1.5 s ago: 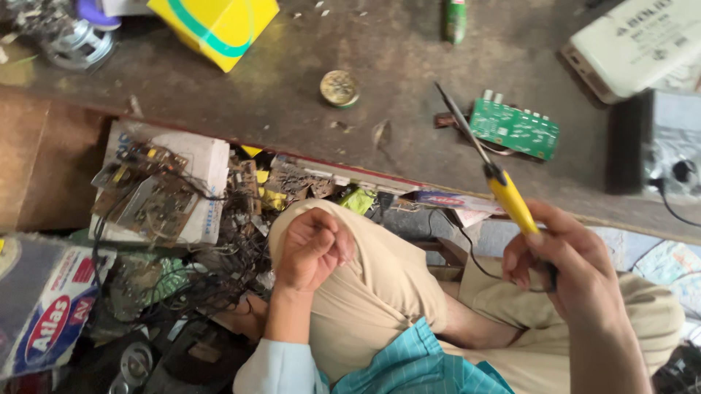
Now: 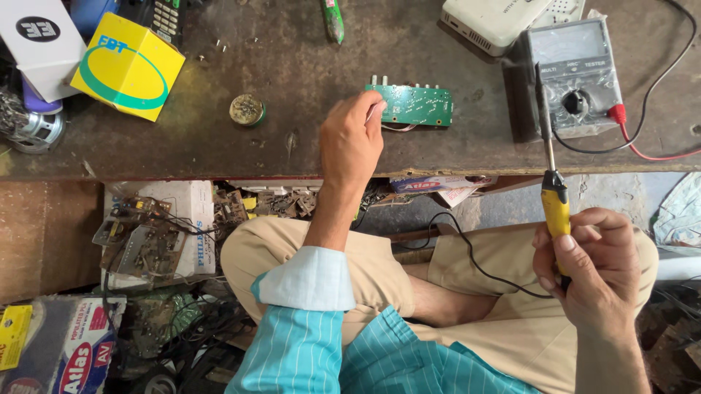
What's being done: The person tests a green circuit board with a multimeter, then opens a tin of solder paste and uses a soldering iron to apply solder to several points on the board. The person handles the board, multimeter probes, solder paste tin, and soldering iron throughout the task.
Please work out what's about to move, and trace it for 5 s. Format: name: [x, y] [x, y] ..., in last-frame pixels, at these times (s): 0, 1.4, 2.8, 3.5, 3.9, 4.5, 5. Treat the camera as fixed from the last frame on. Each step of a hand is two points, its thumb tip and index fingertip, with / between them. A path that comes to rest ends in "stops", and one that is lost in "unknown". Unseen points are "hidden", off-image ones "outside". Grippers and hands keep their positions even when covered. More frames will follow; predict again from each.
yellow-handled soldering iron: [553, 184] [466, 139] [531, 186] [526, 186] [525, 185] stops
green circuit board: [410, 106] [401, 123] [404, 129] stops
left hand: [382, 102]/[377, 97] [409, 137]/[403, 128] [412, 154]/[405, 152] stops
right hand: [568, 240]/[579, 220] [468, 169]/[469, 154] [556, 214]/[562, 183] [552, 214]/[557, 184] [550, 213]/[556, 184] [549, 213]/[553, 183] [553, 212]/[554, 177]

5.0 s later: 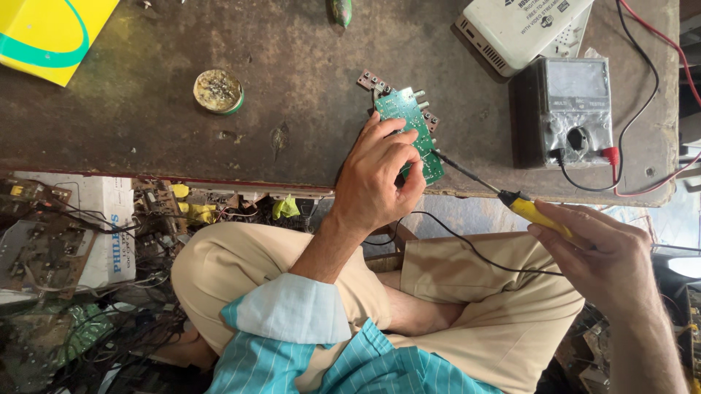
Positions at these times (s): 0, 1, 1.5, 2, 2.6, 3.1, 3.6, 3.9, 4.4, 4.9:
yellow-handled soldering iron: [514, 200] [512, 201] [510, 201] [518, 208] [519, 235] [520, 233] [527, 237] [542, 238] [610, 256] [596, 283]
green circuit board: [410, 136] [410, 135] [409, 135] [411, 134] [415, 136] [417, 133] [418, 133] [426, 134] stops
left hand: [416, 162]/[410, 161] [416, 161]/[411, 158] [417, 159]/[412, 159] [417, 157]/[411, 153] [417, 154]/[415, 151] [419, 149]/[415, 149] [419, 149]/[416, 149] [425, 154]/[423, 153] [465, 218]/[460, 215] [470, 230]/[466, 229]
right hand: [538, 233]/[542, 200] [536, 232]/[540, 201] [536, 234]/[540, 204] [535, 240]/[536, 218] [528, 269]/[521, 246] [527, 266]/[522, 245] [532, 269]/[527, 248] [543, 273]/[543, 249] [606, 296]/[616, 275] [609, 315]/[617, 296]

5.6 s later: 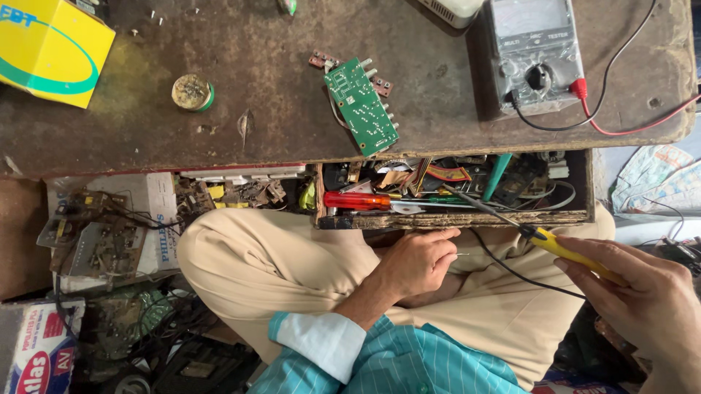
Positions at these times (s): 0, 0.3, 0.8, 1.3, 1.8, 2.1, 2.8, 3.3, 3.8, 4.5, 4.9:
yellow-handled soldering iron: [535, 234] [537, 234] [453, 235] [513, 270] [523, 279] [521, 274] [531, 271] [543, 252] [570, 293] [565, 291] [526, 201]
short piece of solder wire: [461, 255] [461, 255] [360, 200] [243, 137] [246, 137] [248, 138] [249, 139] [247, 137] [249, 137] [251, 141] [264, 162]
left hand: [451, 257]/[449, 257] [450, 257]/[449, 257] [372, 252]/[376, 248] [237, 149]/[232, 145] [240, 151]/[236, 148] [241, 151]/[237, 149] [243, 152]/[239, 151] [241, 152]/[237, 149] [243, 150]/[239, 149] [247, 157]/[245, 155] [407, 262]/[406, 258]
right hand: [564, 264]/[565, 235] [565, 264]/[566, 235] [484, 275]/[476, 246] [517, 317]/[528, 284] [539, 344]/[532, 296] [540, 342]/[532, 296] [552, 338]/[543, 298] [556, 309]/[549, 272] [590, 359]/[584, 317] [588, 352]/[586, 304] [541, 252]/[554, 215]

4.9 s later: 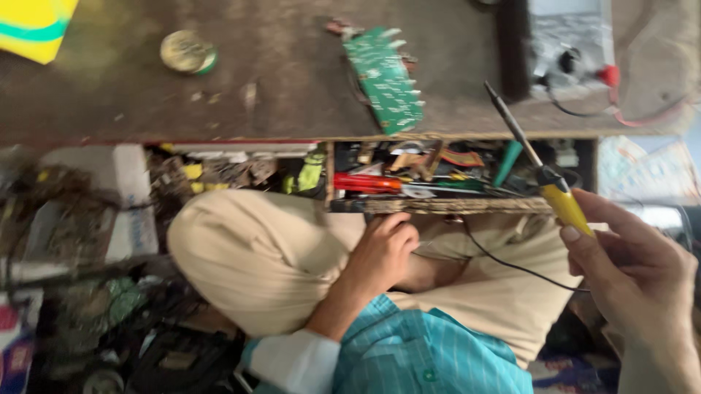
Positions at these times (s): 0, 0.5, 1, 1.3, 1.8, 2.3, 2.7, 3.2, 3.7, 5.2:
yellow-handled soldering iron: [552, 183] [233, 60] [237, 62] [247, 77] [404, 109] [519, 155] [507, 144] [499, 152] [491, 160] [485, 164]
wooden tool drawer: [460, 178] [460, 157] [451, 151] stops
short piece of solder wire: [271, 134] [290, 165] [309, 196] hidden hidden hidden hidden hidden hidden [394, 91]
left hand: [414, 245]/[414, 240] [398, 190]/[393, 188] [301, 204]/[298, 202] [267, 197]/[266, 193] [273, 175]/[268, 170] [380, 83]/[370, 81] [382, 109]/[372, 101] [387, 108]/[377, 100] [389, 109]/[380, 101] [387, 113]/[379, 108]
right hand: [567, 233]/[579, 197] [288, 94]/[269, 57] [276, 93]/[259, 64] [285, 111]/[269, 81] [425, 152]/[431, 115] [536, 191]/[550, 163] [530, 173]/[539, 143] [520, 183]/[535, 153] [514, 192]/[526, 162] [505, 197]/[517, 169]

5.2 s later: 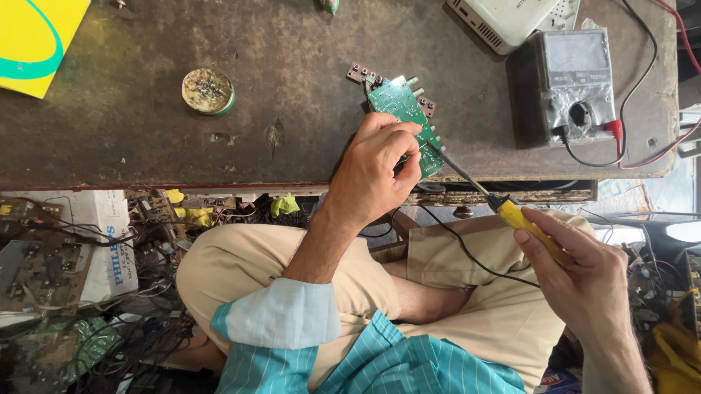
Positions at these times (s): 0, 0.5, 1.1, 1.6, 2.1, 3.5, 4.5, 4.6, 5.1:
short piece of solder wire: [422, 138] [422, 138] [422, 139] [420, 137] [421, 136] hidden [421, 136] [421, 135] [439, 169]

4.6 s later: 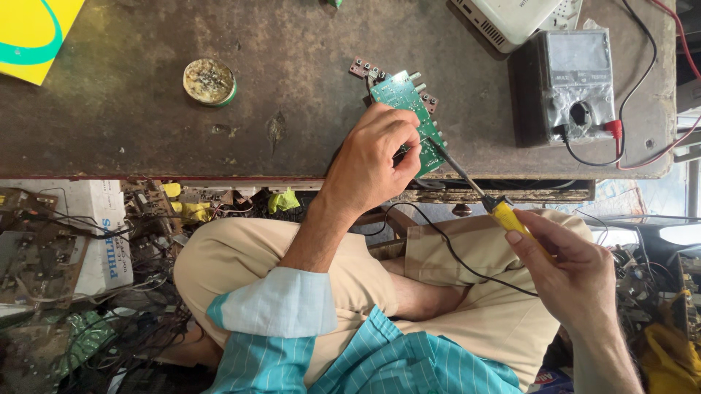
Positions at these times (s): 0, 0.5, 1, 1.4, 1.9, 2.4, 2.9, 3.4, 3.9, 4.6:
yellow-handled soldering iron: [494, 204] [497, 204] [512, 199] [510, 182] [515, 183] [534, 170] [525, 198] [512, 202] [521, 191] [525, 190]
green circuit board: [407, 123] [409, 123] [409, 122] [405, 119] [405, 119] [405, 119] [405, 119] [400, 116] [406, 106] [419, 110]
short piece of solder wire: [423, 132] [441, 166] [461, 204] [478, 237] [487, 252] [453, 195] [416, 134] [408, 138] [441, 166] [428, 129]
left hand: [413, 148]/[407, 145] [412, 150]/[407, 144] [413, 153]/[406, 148] [466, 245]/[463, 237] [502, 264]/[500, 250] [475, 228]/[476, 222] [402, 128]/[398, 124] [395, 134]/[389, 131] [430, 164]/[423, 159] [419, 127]/[416, 120]
right hand: [515, 238]/[522, 216] [518, 237]/[525, 215] [526, 234]/[535, 212] [496, 241]/[498, 203] [499, 242]/[499, 203] [515, 226]/[527, 188] [538, 232]/[556, 210] [528, 233]/[543, 211] [537, 226]/[552, 204] [540, 223]/[555, 201]

